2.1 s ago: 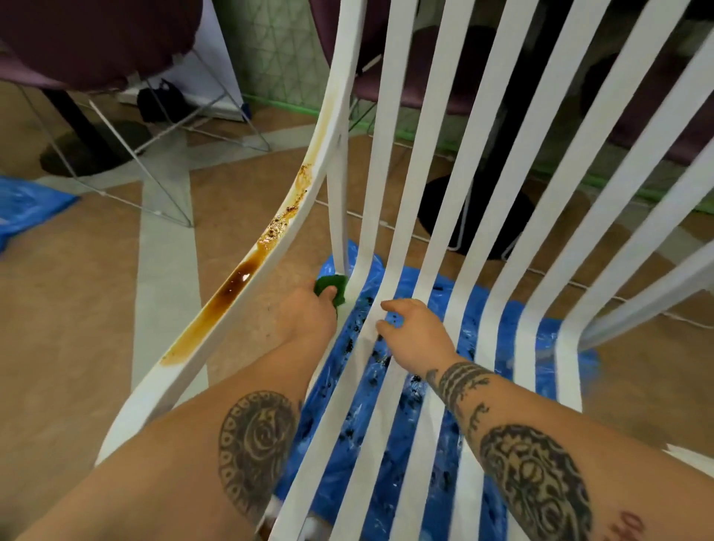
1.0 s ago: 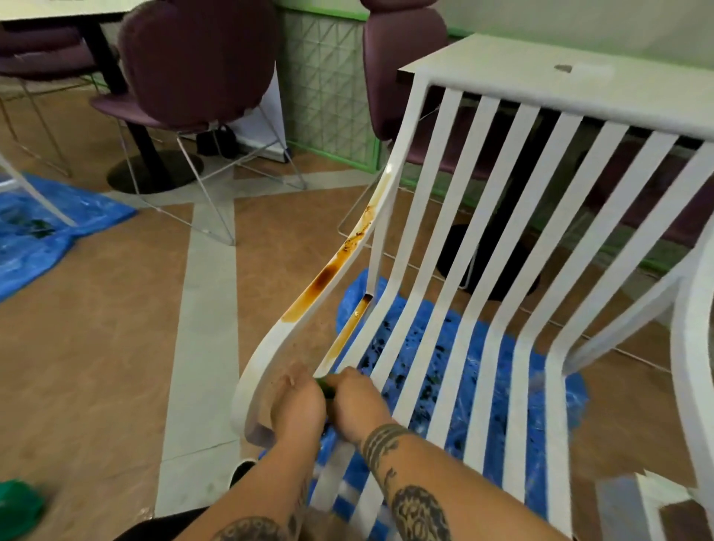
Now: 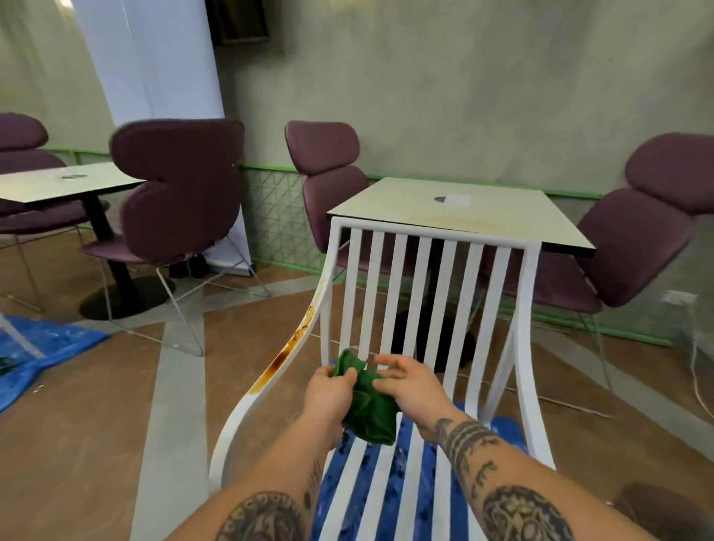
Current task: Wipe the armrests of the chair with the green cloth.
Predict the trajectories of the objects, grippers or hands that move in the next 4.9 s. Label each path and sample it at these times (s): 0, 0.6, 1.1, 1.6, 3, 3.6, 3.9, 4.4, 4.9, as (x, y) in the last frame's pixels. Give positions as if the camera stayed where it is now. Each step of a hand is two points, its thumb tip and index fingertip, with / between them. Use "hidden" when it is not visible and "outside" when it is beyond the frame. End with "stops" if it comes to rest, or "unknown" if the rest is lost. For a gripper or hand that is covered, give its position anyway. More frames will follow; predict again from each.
green cloth: (366, 399) (405, 351) (411, 333) (397, 357) (323, 287) (318, 316) (309, 316) (307, 329) (299, 340)
left hand: (357, 371)/(350, 370) (384, 325)/(383, 331) (389, 293)/(379, 303) (390, 342)/(384, 337) (297, 274)/(318, 291) (281, 320)/(285, 327) (264, 362)/(272, 366) (261, 380)/(267, 382) (251, 384)/(263, 396)
right hand: (373, 384)/(372, 362) (415, 310)/(416, 299) (422, 290)/(420, 282) (398, 319)/(404, 315) (329, 289)/(317, 279) (325, 308)/(309, 309) (322, 320)/(304, 312) (320, 330)/(300, 322) (309, 343)/(292, 337)

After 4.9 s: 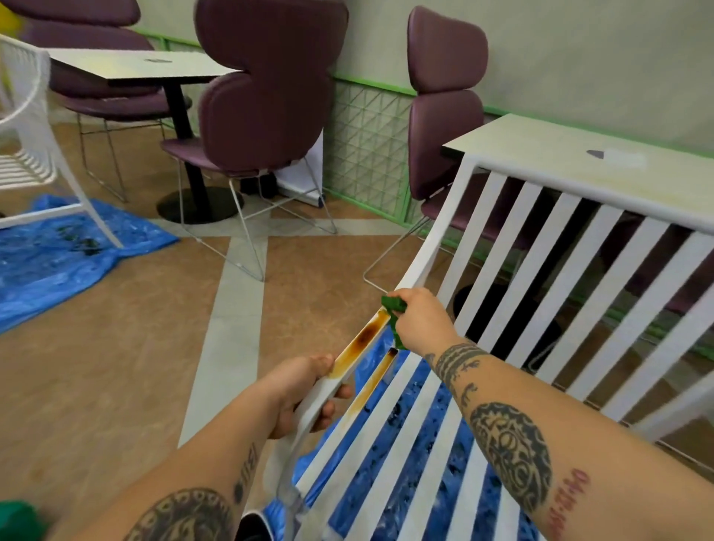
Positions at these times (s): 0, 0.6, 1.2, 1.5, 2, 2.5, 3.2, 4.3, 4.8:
green cloth: (394, 312) (378, 335) (368, 348) (350, 352) (322, 408) (365, 442) (440, 405) (376, 341) (338, 351)
left hand: (330, 361)/(342, 379) (333, 362)/(339, 374) (315, 339)/(345, 370) (296, 355)/(333, 403) (261, 339)/(295, 374) (286, 340)/(304, 350) (438, 420)/(416, 390) (330, 319)/(329, 302) (294, 407)/(308, 421)
right hand: (407, 321)/(384, 306) (389, 334)/(366, 323) (385, 348)/(359, 333) (366, 357)/(350, 345) (338, 411)/(302, 392) (371, 418)/(344, 409) (454, 350)/(441, 326) (377, 324)/(384, 315) (339, 371)/(332, 340)

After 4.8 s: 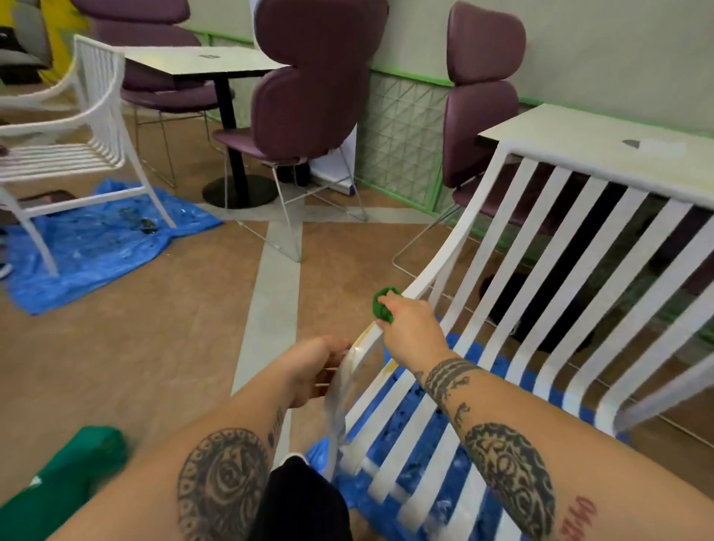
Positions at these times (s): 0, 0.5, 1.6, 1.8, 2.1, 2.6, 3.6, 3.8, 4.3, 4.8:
green cloth: (385, 305) (348, 355) (405, 283) (393, 300) (420, 272) (443, 239) (485, 329) (518, 342) (587, 348) (604, 324)
left hand: (350, 345)/(360, 357) (329, 305)/(364, 348) (361, 259)/(366, 283) (349, 254)/(359, 274) (384, 248)/(379, 267) (407, 277)/(395, 296) (471, 297)/(473, 305) (492, 304)/(499, 317) (592, 320)/(577, 319) (629, 305)/(611, 301)
right hand: (386, 320)/(379, 296) (366, 370)/(334, 348) (420, 292)/(399, 274) (408, 310)/(384, 290) (441, 280)/(414, 267) (454, 248)/(439, 235) (505, 302)/(490, 302) (567, 305)/(525, 314) (649, 328)/(610, 329) (652, 300)/(613, 297)

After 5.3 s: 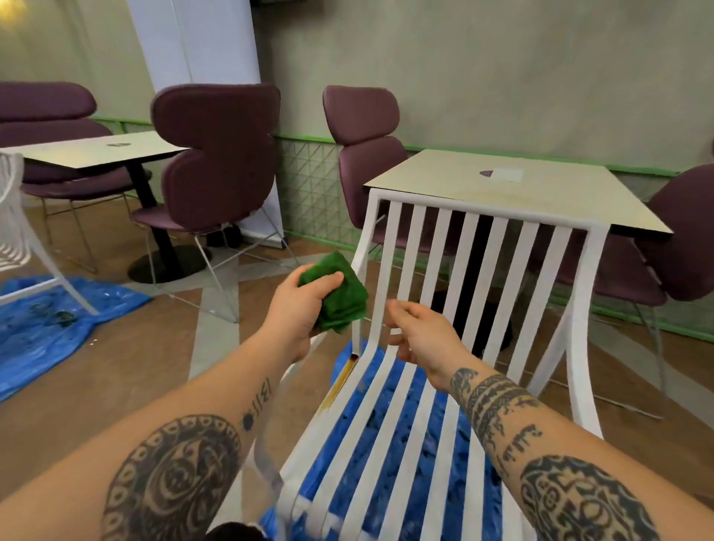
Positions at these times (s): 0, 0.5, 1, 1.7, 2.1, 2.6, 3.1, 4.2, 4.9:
green cloth: (337, 292) (293, 341) (310, 338) (293, 281) (303, 334) (274, 364) (251, 423) (285, 376) (356, 365)
left hand: (342, 278)/(334, 270) (304, 332)/(299, 333) (317, 340)/(317, 342) (280, 252)/(299, 273) (273, 342)/(282, 352) (220, 332)/(263, 360) (222, 322)/(264, 346) (246, 306)/(279, 322) (368, 334)/(368, 355)
right hand: (392, 298)/(385, 302) (357, 341)/(354, 347) (358, 353)/(372, 340) (280, 280)/(297, 256) (310, 340)/(289, 331) (285, 379)/(263, 376) (270, 418)/(238, 420) (299, 386)/(272, 372) (373, 337)/(361, 343)

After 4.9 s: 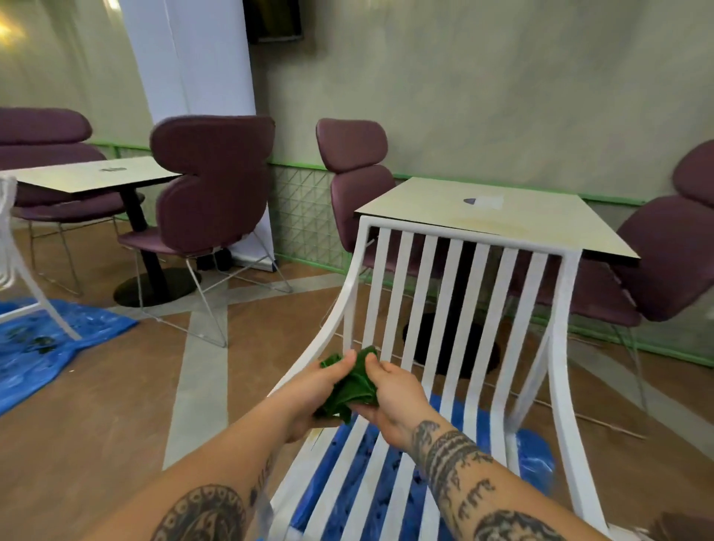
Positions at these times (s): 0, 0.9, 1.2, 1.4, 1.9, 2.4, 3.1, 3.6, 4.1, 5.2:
green cloth: (350, 385) (337, 320) (299, 296) (289, 342) (332, 369) (341, 384) (340, 384) (339, 383) (333, 383) (333, 379)
left hand: (361, 354)/(362, 375) (340, 297)/(339, 307) (305, 281)/(298, 278) (299, 329)/(288, 329) (338, 369)/(336, 367) (352, 376)/(341, 377) (348, 375)/(343, 378) (350, 377)/(341, 377) (340, 370)/(335, 376) (334, 374)/(340, 370)
right hand: (366, 357)/(355, 363) (351, 287)/(336, 292) (359, 294)/(356, 294) (367, 348)/(368, 345) (357, 375)/(354, 371) (356, 377)/(352, 376) stops

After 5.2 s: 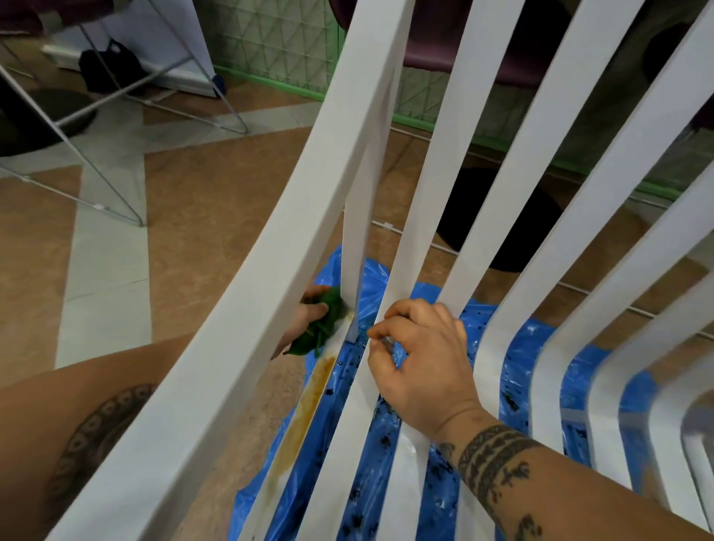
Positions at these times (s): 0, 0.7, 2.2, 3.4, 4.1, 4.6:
green cloth: (319, 320) (353, 323) hidden (328, 353) (316, 394) (269, 469)
left hand: (321, 310)/(335, 298) (350, 339)/(350, 327) (349, 334)/(361, 322) (326, 361)/(334, 332) (323, 398)/(324, 365) (278, 467)/(298, 427)
right hand: (373, 340)/(368, 337) (373, 341)/(368, 336) (375, 341)/(379, 348) (355, 348)/(361, 336) (354, 404)/(388, 355) (355, 401)/(385, 356)

